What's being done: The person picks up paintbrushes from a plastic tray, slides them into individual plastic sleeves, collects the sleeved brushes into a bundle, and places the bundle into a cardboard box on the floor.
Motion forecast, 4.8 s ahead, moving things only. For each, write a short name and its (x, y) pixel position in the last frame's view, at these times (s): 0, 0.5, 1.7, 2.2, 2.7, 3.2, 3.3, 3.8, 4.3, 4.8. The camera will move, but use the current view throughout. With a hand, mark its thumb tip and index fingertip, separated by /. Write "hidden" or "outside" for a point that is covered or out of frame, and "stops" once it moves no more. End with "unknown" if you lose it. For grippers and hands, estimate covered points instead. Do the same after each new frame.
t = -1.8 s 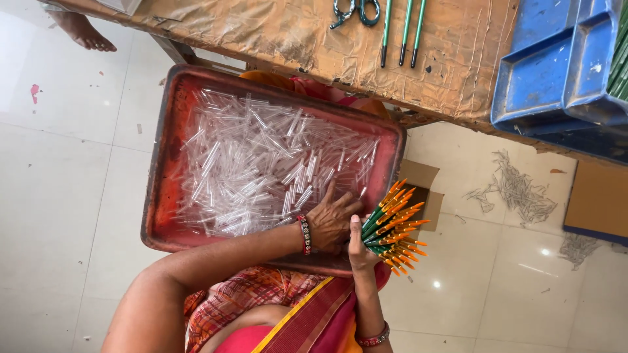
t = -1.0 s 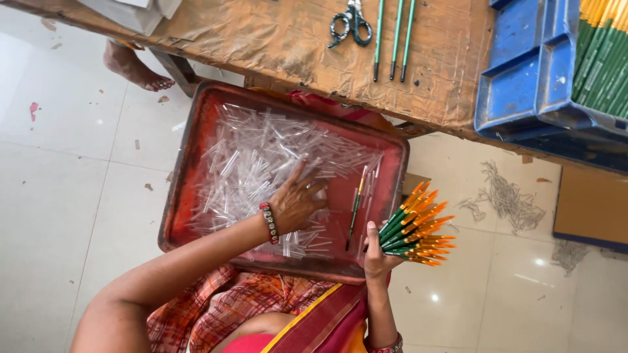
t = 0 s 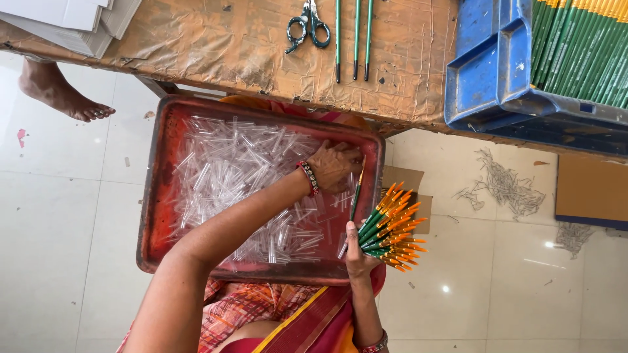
bundle of green paintbrushes: (387, 231) (399, 226) (409, 234) (399, 244) (396, 249) (376, 217) (373, 216) (379, 232) (382, 239) (384, 218)
green paintbrush: hidden hidden (359, 199) (313, 210) (303, 218) (278, 202) (278, 202) (278, 202) (278, 202) hidden
clear plastic sleeve: hidden hidden hidden hidden hidden hidden hidden (331, 167) (326, 147) (347, 166)
left hand: (341, 189)/(360, 168) (325, 178)/(330, 178) (334, 216)/(326, 215) (327, 160)/(338, 164) (319, 145)/(333, 149) (326, 178)/(329, 165) (326, 184)/(328, 170) (330, 172)/(334, 169) (318, 149)/(331, 152) (334, 192)/(329, 182)
right hand: (352, 225)/(402, 213) (358, 218)/(369, 215) (364, 230)/(374, 217) (347, 243)/(356, 232) (342, 248)/(355, 237) (337, 219)/(345, 218) (333, 221)/(340, 220) (336, 238)/(347, 228) (334, 238)/(345, 225) (352, 224)/(357, 226)

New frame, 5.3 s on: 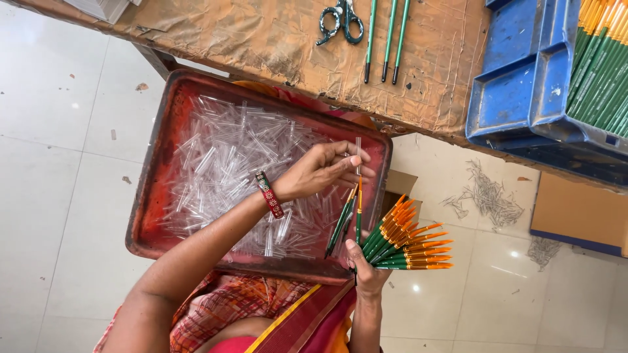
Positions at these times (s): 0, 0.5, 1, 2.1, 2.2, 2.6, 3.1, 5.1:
bundle of green paintbrushes: (400, 243) (377, 226) (383, 228) (399, 241) (399, 242) (374, 226) (405, 226) hidden
green paintbrush: (358, 224) (347, 209) hidden hidden hidden hidden hidden hidden
green paintbrush: hidden hidden (362, 217) (357, 215) (357, 215) (349, 225) stops
left hand: (355, 159)/(366, 162) (354, 177)/(348, 181) (336, 189)/(330, 183) (366, 149)/(377, 151) (365, 147)/(377, 150) (358, 186)/(356, 182) (361, 172)/(366, 168) (319, 182)/(317, 179)
right hand: (352, 242)/(361, 232) (344, 227)/(353, 222) (345, 233)/(349, 228) (349, 234)/(357, 224) (348, 235)/(355, 225) (354, 226)/(364, 219) (364, 230)/(374, 222) unknown

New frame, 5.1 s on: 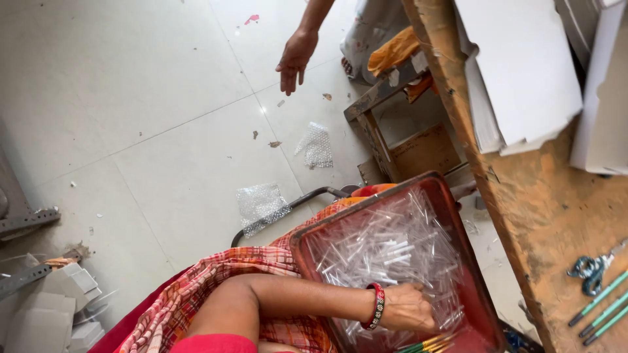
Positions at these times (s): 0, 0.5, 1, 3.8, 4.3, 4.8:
red plastic tray of sleeves: (392, 275) (392, 275) (376, 276) hidden (374, 338) (374, 338)
piece of bubble wrap: (262, 206) (262, 206) (262, 206) (262, 206) (218, 169) (143, 79)
left hand: (414, 322)/(415, 319) (313, 132)/(318, 134) (333, 221)/(344, 202) (274, 284)/(270, 272) (260, 240)/(258, 233) (232, 172)/(229, 166)

